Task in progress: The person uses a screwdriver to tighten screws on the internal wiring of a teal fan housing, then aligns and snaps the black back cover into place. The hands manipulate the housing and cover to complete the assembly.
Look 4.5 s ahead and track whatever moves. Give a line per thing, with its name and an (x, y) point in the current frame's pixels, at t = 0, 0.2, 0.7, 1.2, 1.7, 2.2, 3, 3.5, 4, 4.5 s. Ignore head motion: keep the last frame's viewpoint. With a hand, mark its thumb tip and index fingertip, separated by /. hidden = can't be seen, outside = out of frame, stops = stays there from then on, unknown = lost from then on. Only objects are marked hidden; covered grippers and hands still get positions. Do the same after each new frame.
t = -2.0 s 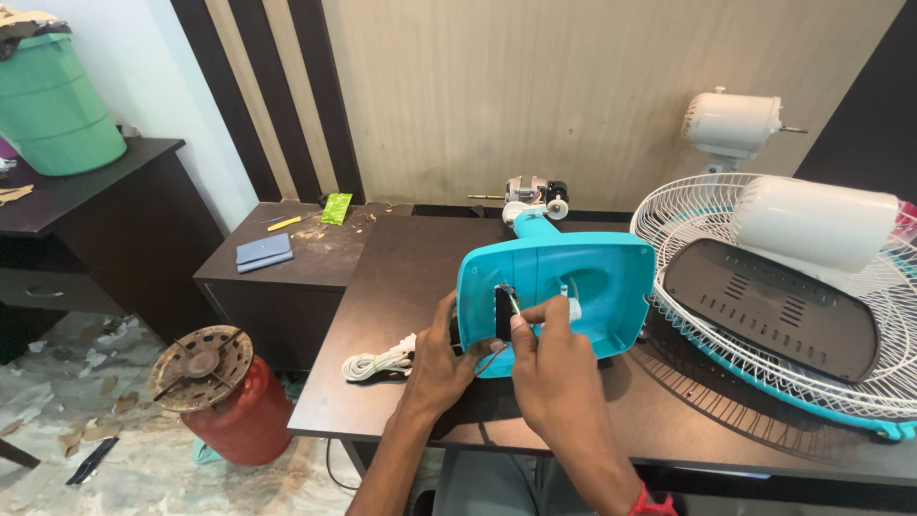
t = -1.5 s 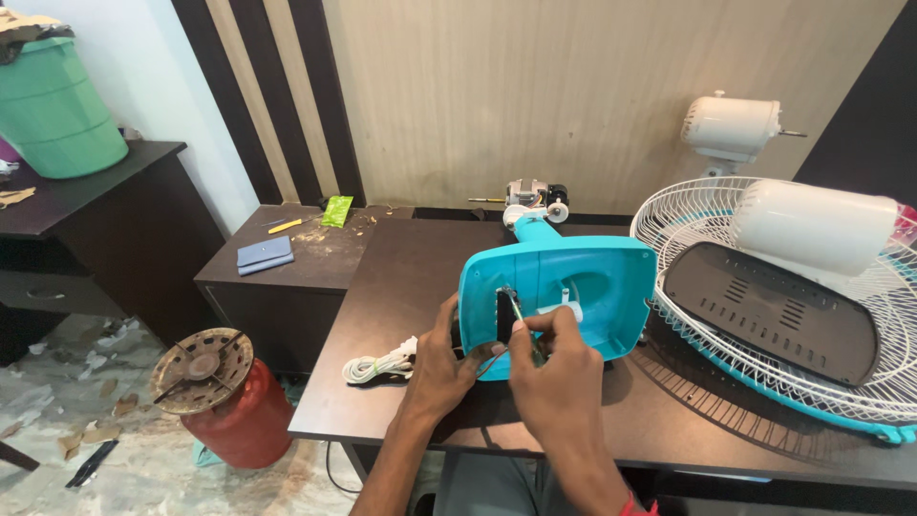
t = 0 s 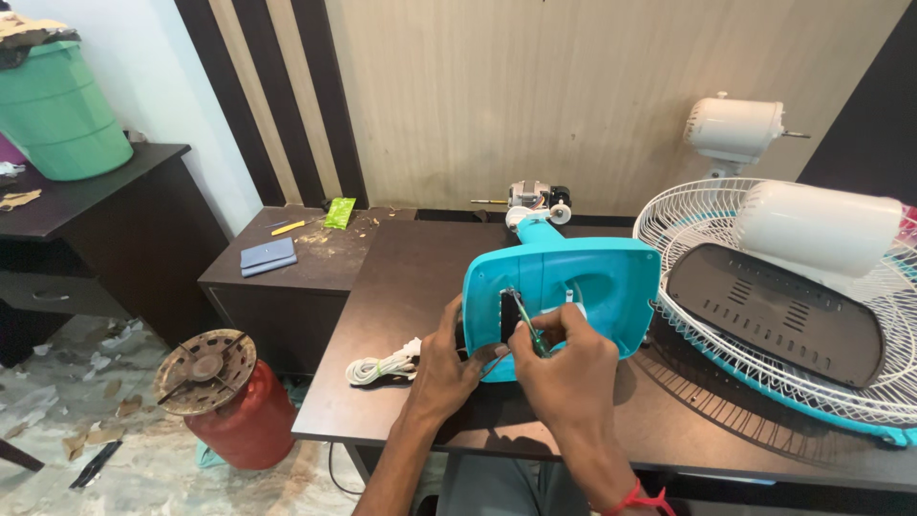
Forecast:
teal fan housing with motor: (563, 294) (564, 295) (563, 293) (562, 294) (564, 294) (562, 293) (561, 297) (563, 298) (579, 301) (593, 316)
green-handled screwdriver: (530, 328) (529, 326) (525, 312) (530, 326) (526, 314) (537, 338) (663, 199) (634, 205) (608, 180) (591, 196)
left hand: (510, 347)/(472, 288) (511, 347)/(474, 288) (513, 347)/(475, 287) (510, 347)/(474, 289) (510, 347)/(475, 291) (510, 349)/(475, 290) (507, 346)/(471, 294) (512, 356)/(458, 268) (483, 304)/(481, 280) (501, 336)/(486, 290)
right hand: (521, 322)/(536, 324) (520, 331)/(532, 340) (524, 318)/(529, 337) (519, 326)/(533, 336) (520, 318)/(531, 333) (529, 307)/(529, 323) (626, 213)/(659, 243) (597, 236)/(646, 242) (579, 202)/(600, 226) (553, 234)/(571, 222)

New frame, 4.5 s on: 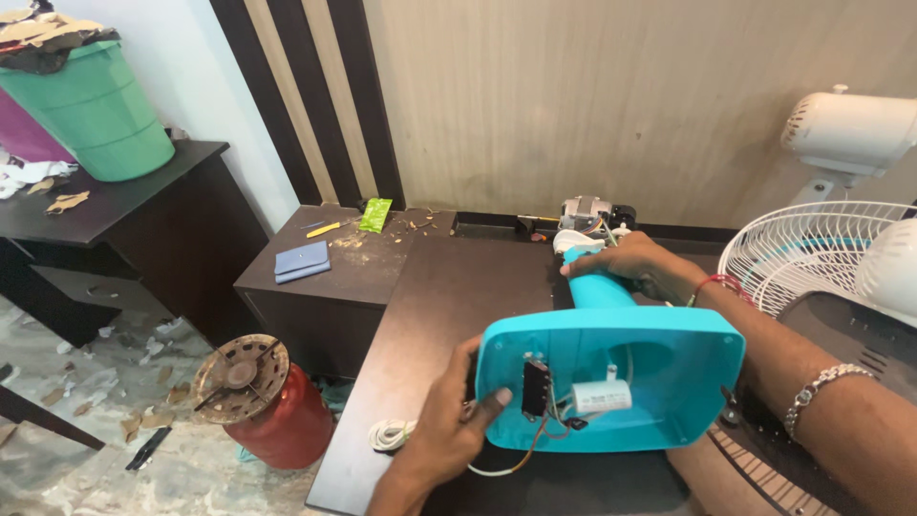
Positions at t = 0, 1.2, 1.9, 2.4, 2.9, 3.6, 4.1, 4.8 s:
teal fan housing with motor: (609, 365) (577, 344) (532, 359) (524, 356) (525, 351) (540, 356) (569, 356) (593, 367)
green-handled screwdriver: (610, 236) (643, 189) (617, 236) (600, 255) (595, 259) (622, 268) (639, 263) (683, 258)
left hand: (510, 388)/(496, 339) (458, 382)/(414, 340) (412, 365)/(402, 343) (424, 338)/(422, 316) (433, 324)/(430, 299) (454, 315)/(461, 282) (470, 329)/(499, 280) (504, 349)/(525, 299)
right hand: (570, 274)/(590, 261) (554, 222)/(610, 228) (539, 249)/(548, 251) (534, 259)/(533, 258) (533, 261)/(519, 264) (551, 263)/(522, 272) (569, 292)/(552, 264) (604, 280)/(638, 293)

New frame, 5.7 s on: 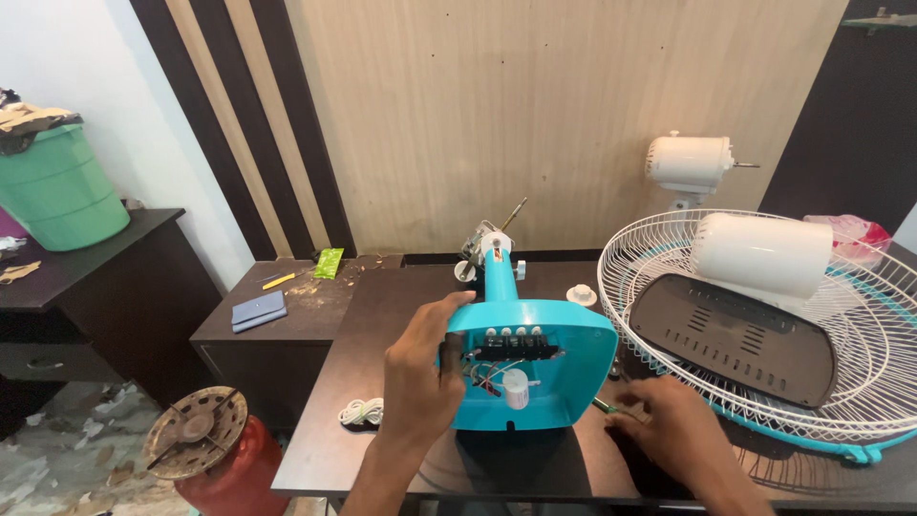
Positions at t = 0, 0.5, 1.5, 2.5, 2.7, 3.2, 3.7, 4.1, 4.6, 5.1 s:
teal fan housing with motor: (524, 355) (518, 355) (512, 359) (518, 361) (514, 354) (515, 322) (516, 317) (517, 312) (518, 341) (524, 356)
green-handled screwdriver: (612, 410) (616, 429) stops
black vented back cover: (731, 340) (726, 337) (814, 327) (649, 452) (551, 443) (512, 413) (516, 391) (518, 387) (615, 379) (759, 321)
left hand: (458, 329)/(468, 289) (456, 328)/(461, 296) (448, 333)/(450, 304) (437, 335)/(468, 298) (415, 340)/(467, 295) (498, 382)/(465, 295) (499, 376)/(468, 299) (506, 374)/(467, 297) (449, 345)/(472, 297) (436, 327)/(470, 299)
right hand: (611, 414)/(617, 395) (746, 371)/(796, 337) (874, 314)/(865, 293) (709, 409)/(720, 367) (605, 411)/(602, 371) (501, 369)/(511, 326) (591, 364)/(622, 314) (592, 368)/(611, 330) (704, 354)/(721, 335) (867, 290)/(884, 264)

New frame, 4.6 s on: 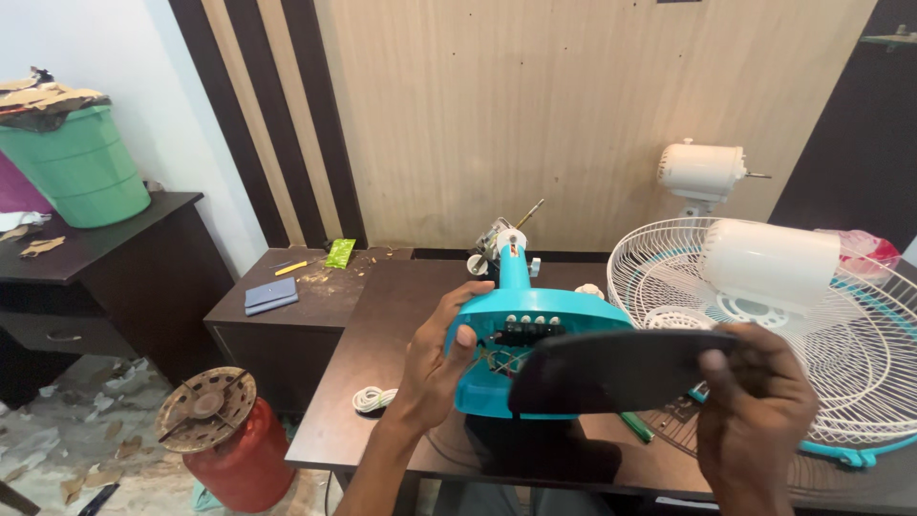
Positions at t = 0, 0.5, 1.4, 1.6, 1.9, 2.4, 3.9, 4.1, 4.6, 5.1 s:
black vented back cover: (623, 373) (765, 326) (748, 342) (762, 343) (762, 343) (762, 343) (762, 343) (762, 343) (762, 343) (764, 333)
coiled white power cord: (374, 398) (374, 398) (374, 398) (374, 398) (374, 398) (462, 413) hidden hidden hidden hidden
left hand: (469, 328)/(489, 288) (456, 312)/(487, 289) (461, 312)/(487, 290) (466, 307)/(495, 284) (449, 340)/(447, 297) (468, 417)/(463, 410) (478, 277)/(480, 223) (540, 262)/(552, 251) (508, 258)/(543, 252) (492, 270)/(524, 276)
right hand: (710, 353)/(727, 335) (871, 300)/(889, 275) (806, 309)/(897, 303) (633, 329)/(657, 267) (592, 309)/(585, 289) (611, 299)/(615, 283) (606, 311)/(611, 282) (608, 320)/(614, 285) (769, 330)/(831, 323) (837, 342)/(885, 338)

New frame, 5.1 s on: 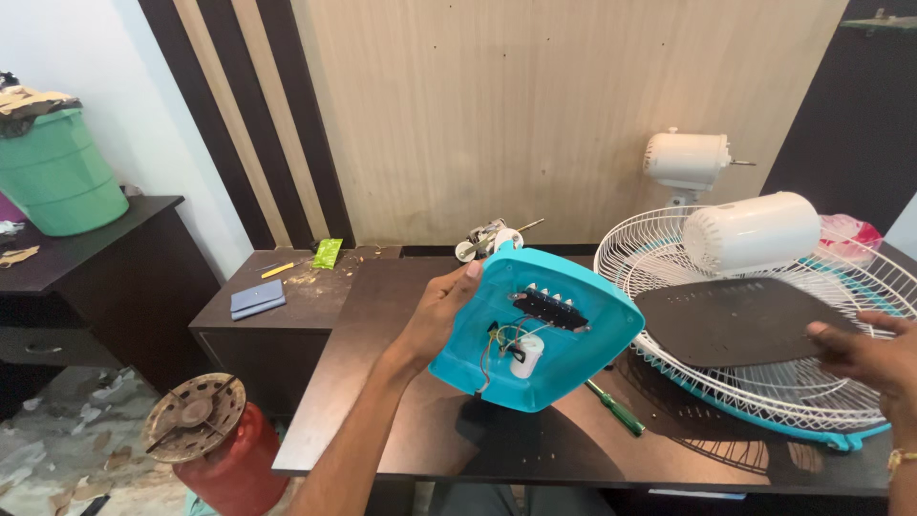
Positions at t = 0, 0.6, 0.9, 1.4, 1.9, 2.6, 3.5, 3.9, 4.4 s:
teal fan housing with motor: (534, 327) (537, 327) (528, 327) (488, 282) (516, 262) stops
black vented back cover: (745, 321) (832, 244) (770, 285) (557, 345) (536, 355) (530, 347) (539, 347) stops
left hand: (474, 266)/(507, 272) (468, 282)/(497, 268) (456, 276)/(494, 265) (454, 281)/(495, 271) (481, 304)/(496, 273) (491, 305)/(498, 272) (520, 317)/(489, 250) (514, 314)/(486, 255) (518, 312)/(483, 275)
right hand: (817, 327)/(862, 321) (874, 325)/(865, 329) (863, 330)/(859, 322) (660, 334)/(668, 298) (619, 340)/(623, 308) (604, 335)/(636, 300) (603, 360)/(644, 314) (597, 360)/(652, 310) (598, 360)/(634, 306)

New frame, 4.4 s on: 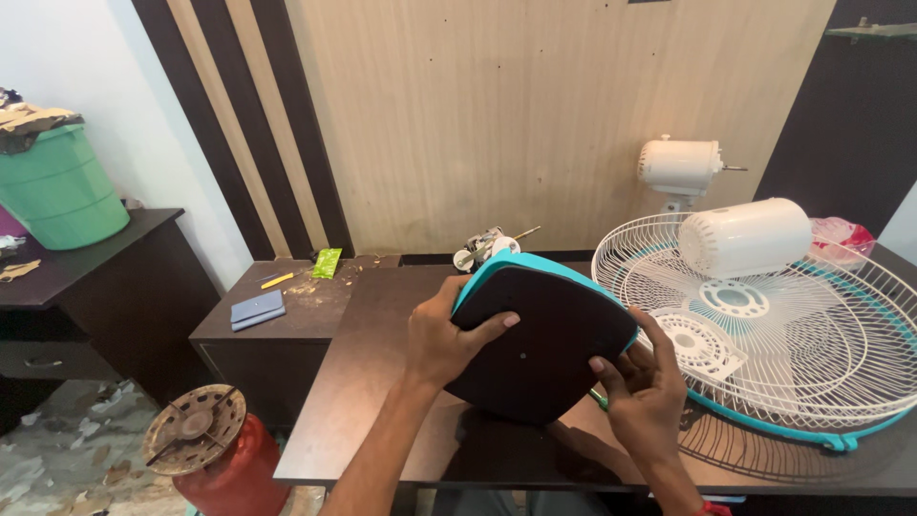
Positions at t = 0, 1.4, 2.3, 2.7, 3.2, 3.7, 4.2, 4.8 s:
teal fan housing with motor: (516, 262) (518, 312) (502, 371) (513, 390) (520, 297) (510, 300) (500, 309) (494, 285)
black vented back cover: (533, 345) (607, 380) (645, 288) (612, 284) (586, 337) (590, 331) (607, 339) (552, 350)
left hand: (516, 316)/(482, 280) (458, 305)/(493, 288) (470, 322)/(488, 316) (495, 346)/(492, 327) (502, 355)/(495, 336) (501, 354)/(496, 329) (479, 355)/(441, 257) (503, 364)/(486, 284)
right hand: (596, 362)/(631, 308) (674, 306)/(683, 283) (499, 335)/(481, 326) (468, 349)/(448, 330) (656, 335)/(700, 314) (663, 360)/(680, 343) (692, 357)/(711, 342) (625, 368)/(637, 353)

